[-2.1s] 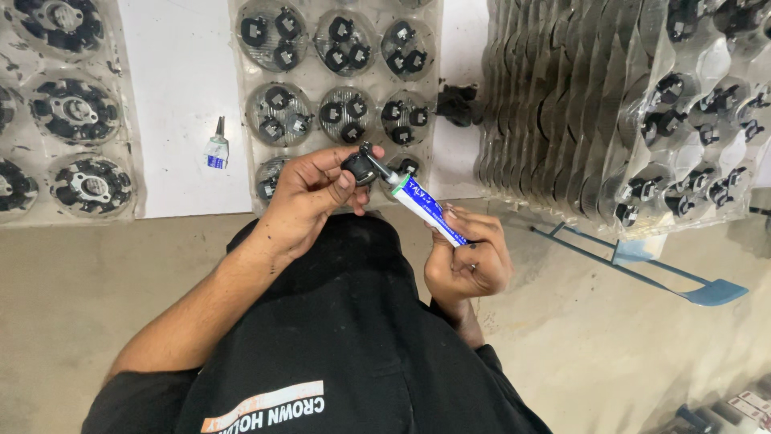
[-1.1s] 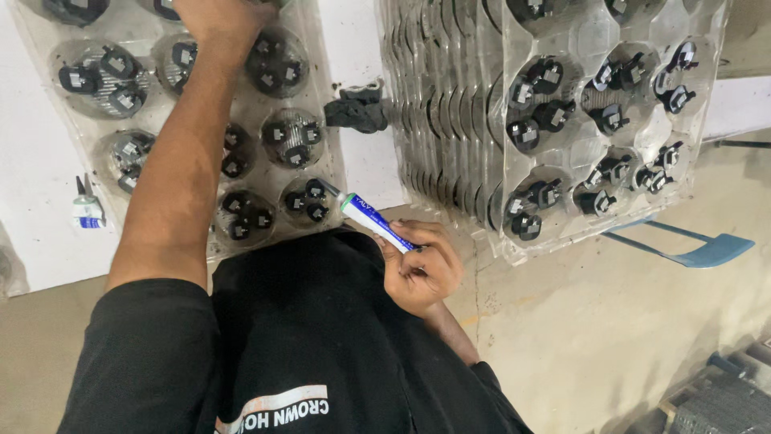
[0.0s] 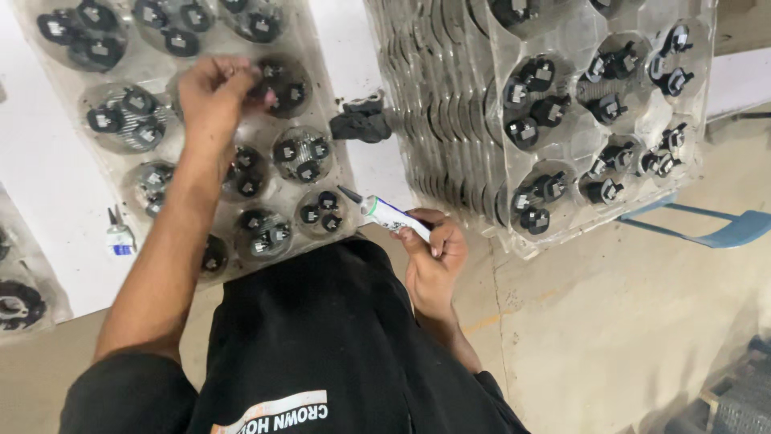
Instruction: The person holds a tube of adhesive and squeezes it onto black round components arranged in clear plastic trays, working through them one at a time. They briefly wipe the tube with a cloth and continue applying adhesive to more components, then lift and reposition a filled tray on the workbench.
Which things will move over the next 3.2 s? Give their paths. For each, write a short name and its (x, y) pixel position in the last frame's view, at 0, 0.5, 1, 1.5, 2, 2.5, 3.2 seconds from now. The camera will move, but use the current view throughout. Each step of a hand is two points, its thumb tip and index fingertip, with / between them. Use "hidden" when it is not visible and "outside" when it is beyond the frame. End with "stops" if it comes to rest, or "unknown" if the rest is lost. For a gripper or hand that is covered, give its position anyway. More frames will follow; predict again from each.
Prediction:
blue and white adhesive tube: (390, 216) (310, 222) (275, 267) (270, 279) (270, 283) (276, 273) (285, 266)
black round component: (253, 87) (200, 196) (181, 229) (182, 240) (182, 242) (208, 247) (213, 245)
left hand: (250, 73)/(247, 69) (230, 205)/(183, 170) (201, 239)/(165, 209) (203, 253)/(170, 221) (200, 254)/(167, 222) (209, 266)/(201, 227) (198, 266)/(224, 222)
right hand: (405, 233)/(430, 249) (324, 235)/(368, 249) (288, 268)/(332, 310) (295, 280)/(320, 327) (298, 282)/(322, 333) (288, 276)/(323, 323) (302, 267)/(334, 315)

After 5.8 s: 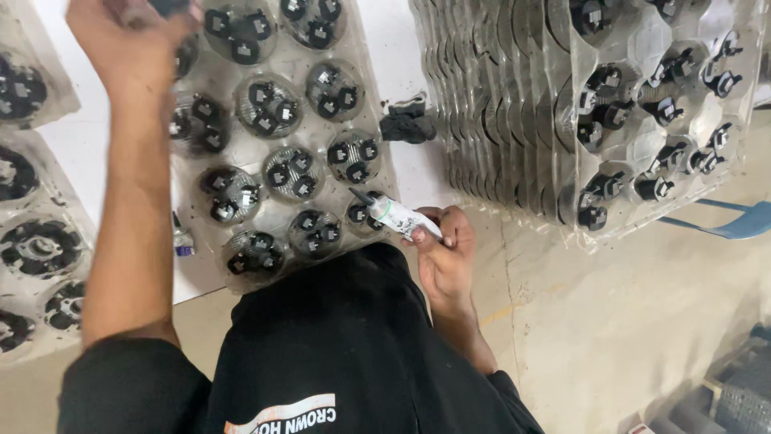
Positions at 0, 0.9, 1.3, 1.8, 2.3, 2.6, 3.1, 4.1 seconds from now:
blue and white adhesive tube: (400, 218) (360, 257) (358, 265) (357, 266) (364, 257) (365, 253) (366, 245) (391, 217)
black round component: (170, 6) (274, 220) (274, 225) (275, 221) (297, 234) (295, 231) (292, 224) hidden
left hand: (196, 35)/(147, 10) (281, 232)/(263, 199) (286, 241)/(267, 202) (291, 237)/(273, 197) (297, 248)/(294, 210) (293, 248)/(300, 210) (281, 235)/(298, 204) outside
right hand: (416, 233)/(443, 238) (382, 260)/(411, 303) (381, 264)/(408, 311) (378, 267)/(404, 311) (378, 259)/(411, 302) (382, 255)/(413, 299) (386, 248)/(416, 289) (401, 226)/(430, 252)

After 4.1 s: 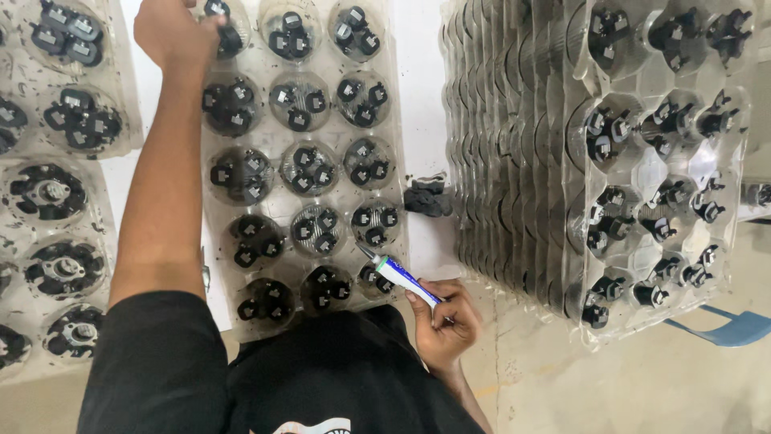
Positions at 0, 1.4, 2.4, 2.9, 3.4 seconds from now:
blue and white adhesive tube: (405, 280) (371, 320) stops
black round component: hidden (300, 264) (296, 277) (295, 272) (309, 292)
left hand: (224, 11)/outside (301, 274)/(294, 245) (299, 293)/(293, 257) (305, 291)/(299, 252) (303, 308)/(320, 274)
right hand: (413, 290)/(438, 318) (383, 322)/(418, 370) (390, 332)/(409, 381) (386, 329)/(409, 378) (386, 325)/(409, 376)

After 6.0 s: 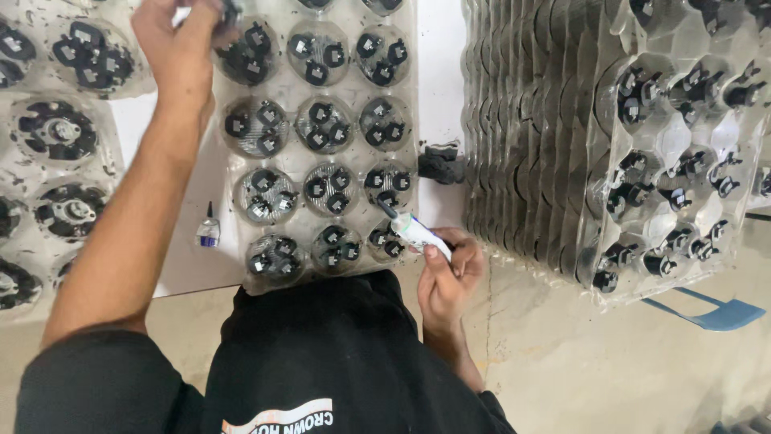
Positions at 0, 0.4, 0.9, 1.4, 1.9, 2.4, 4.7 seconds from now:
blue and white adhesive tube: (417, 234) (376, 237) (364, 273) (364, 277) (368, 275) (371, 262) (419, 259)
black round component: (222, 14) (254, 162) (283, 220) (290, 233) (292, 226) (300, 225) hidden
left hand: (207, 22)/(213, 23) (271, 182)/(251, 136) (290, 234)/(278, 196) (296, 250)/(288, 208) (299, 244)/(289, 205) (306, 239)/(301, 201) unknown
right hand: (429, 247)/(450, 266) (386, 251)/(421, 274) (379, 277)/(409, 320) (387, 280)/(406, 325) (390, 280)/(410, 325) (387, 268)/(412, 313) (426, 271)/(452, 305)

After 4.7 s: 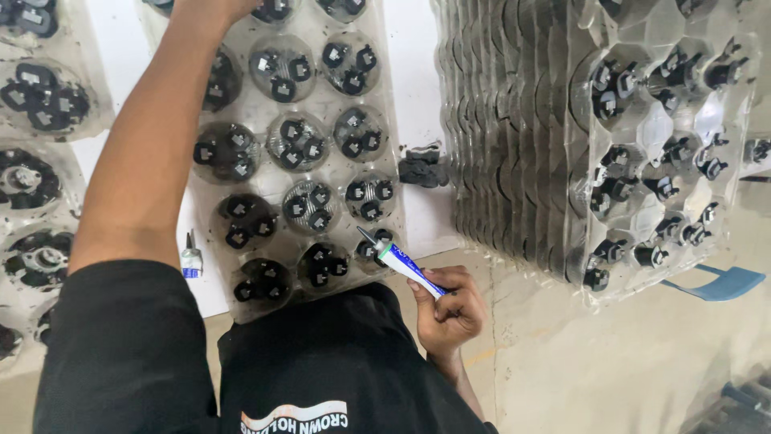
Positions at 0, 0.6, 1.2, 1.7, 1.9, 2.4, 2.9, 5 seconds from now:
blue and white adhesive tube: (406, 266) (419, 256) (385, 277) (379, 302) (375, 310) (370, 309) (363, 300) (416, 244)
black round component: hidden hidden (314, 212) (306, 252) (305, 261) (298, 260) (297, 257) hidden
right hand: (414, 278)/(443, 311) (424, 275)/(454, 291) (397, 285)/(431, 320) (392, 305)/(422, 350) (396, 310)/(419, 357) (393, 311)/(416, 359) (383, 303)/(412, 348) (426, 254)/(457, 280)

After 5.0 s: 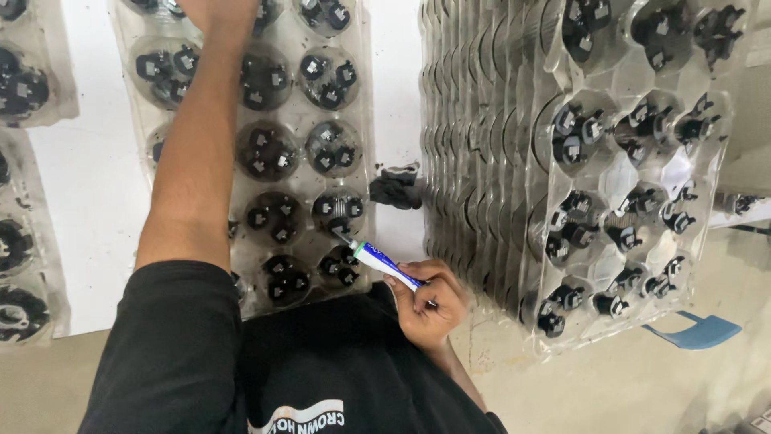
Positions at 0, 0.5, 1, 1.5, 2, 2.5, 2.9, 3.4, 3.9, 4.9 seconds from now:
blue and white adhesive tube: (382, 263) (378, 250) (387, 247) (321, 273) (297, 299) (299, 303) (298, 304) (305, 309) (320, 305) (385, 261)
black round component: hidden hidden hidden (220, 221) (207, 255) (214, 257) (208, 254) (241, 267) (248, 268) hidden
right hand: (391, 275)/(420, 305) (389, 260)/(416, 285) (390, 262)/(420, 282) (333, 281)/(371, 317) (321, 302)/(348, 350) (324, 306)/(349, 356) (324, 308)/(348, 359) (322, 308)/(352, 355) (334, 305)/(364, 356) (392, 271)/(420, 306)

